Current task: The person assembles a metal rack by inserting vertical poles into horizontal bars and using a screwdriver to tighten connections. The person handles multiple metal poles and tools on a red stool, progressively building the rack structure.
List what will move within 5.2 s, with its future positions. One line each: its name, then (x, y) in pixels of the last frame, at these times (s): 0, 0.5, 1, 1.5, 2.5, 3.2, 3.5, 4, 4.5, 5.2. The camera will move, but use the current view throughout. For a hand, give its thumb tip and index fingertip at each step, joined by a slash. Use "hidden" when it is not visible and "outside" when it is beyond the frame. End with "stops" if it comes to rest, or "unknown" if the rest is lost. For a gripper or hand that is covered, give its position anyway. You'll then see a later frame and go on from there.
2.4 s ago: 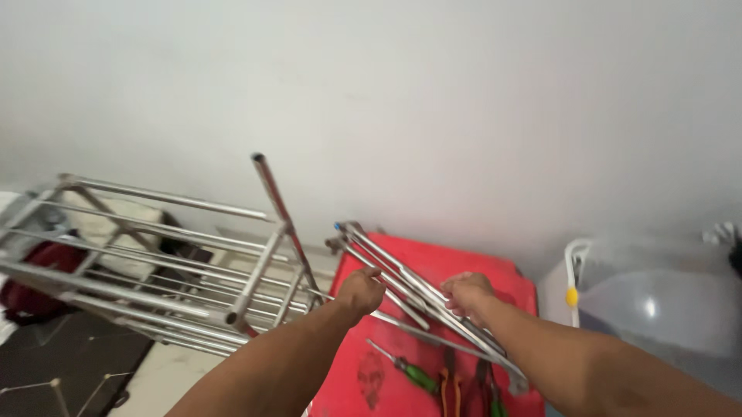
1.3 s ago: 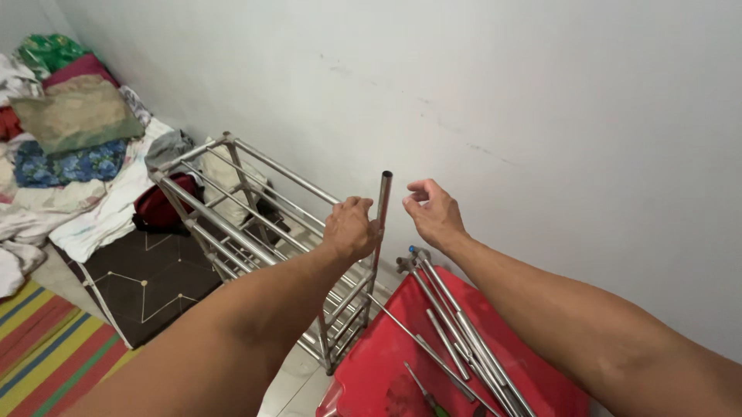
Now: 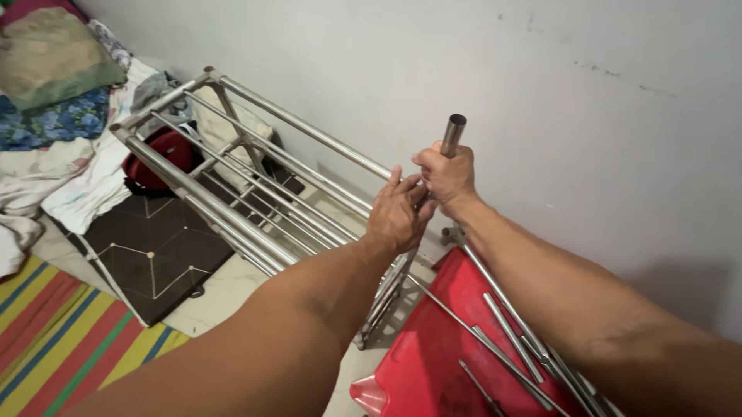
right hand: (418, 153)/(435, 165) (413, 145)/(428, 160) (419, 162)/(440, 168) (427, 153)/(432, 158) (418, 164)/(432, 174) (411, 161)/(438, 173) (427, 148)/(430, 167) (421, 161)/(443, 168) (425, 161)/(439, 173) (433, 148)/(434, 164)

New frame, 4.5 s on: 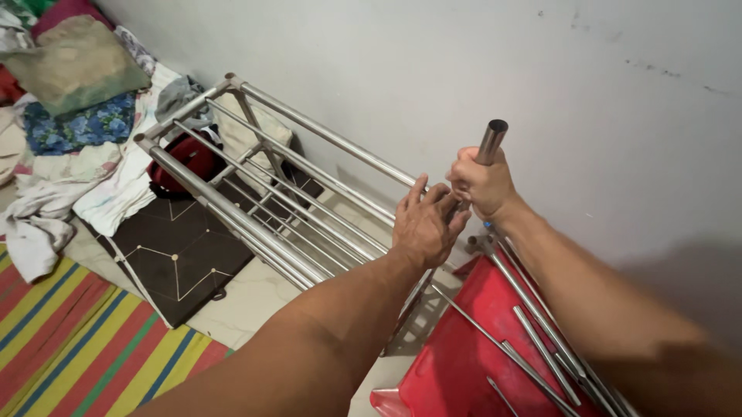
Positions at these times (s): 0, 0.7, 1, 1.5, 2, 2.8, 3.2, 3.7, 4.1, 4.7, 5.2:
short steel tube: (485, 158) (487, 152) (485, 153) (488, 154) (484, 153) (531, 179) (563, 238) (581, 292) (550, 308) (540, 320) (537, 317)
left hand: (465, 216)/(459, 195) (464, 219)/(459, 195) (465, 218)/(458, 193) (466, 217)/(460, 193) (463, 216)/(460, 195) (502, 217)/(499, 201) (610, 264)/(604, 277) (652, 344)/(646, 353) (598, 380)/(581, 354) (578, 408)/(564, 366) (571, 406)/(559, 360)
right hand: (457, 164)/(473, 177) (465, 150)/(467, 166) (460, 151)/(468, 168) (452, 154)/(462, 174) (456, 157)/(464, 174) (544, 223)/(549, 187) (617, 297)/(617, 267) (683, 409)/(672, 384) (625, 405)/(628, 389) (598, 392)/(606, 385) (604, 398)/(609, 390)

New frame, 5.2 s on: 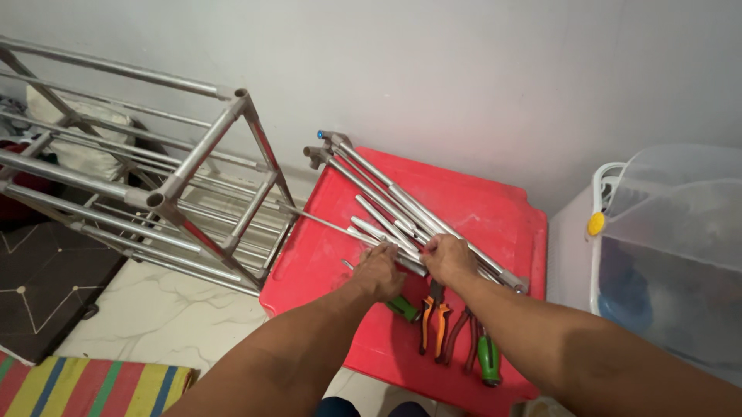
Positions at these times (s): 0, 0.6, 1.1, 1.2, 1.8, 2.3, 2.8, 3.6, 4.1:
short steel tube: (388, 225) (386, 243) stops
left hand: (403, 276)/(392, 245) (386, 246)/(380, 203) (357, 237)/(343, 180) (348, 244)/(330, 180) (139, 311)/(112, 229) outside outside (16, 217)/(9, 176) (98, 232)/(119, 207)
right hand: (422, 258)/(427, 251) (405, 214)/(406, 210) (381, 196)/(376, 164) (374, 197)/(369, 161) (205, 217)/(216, 181) outside outside (97, 90)/(113, 85) (214, 155)/(218, 155)

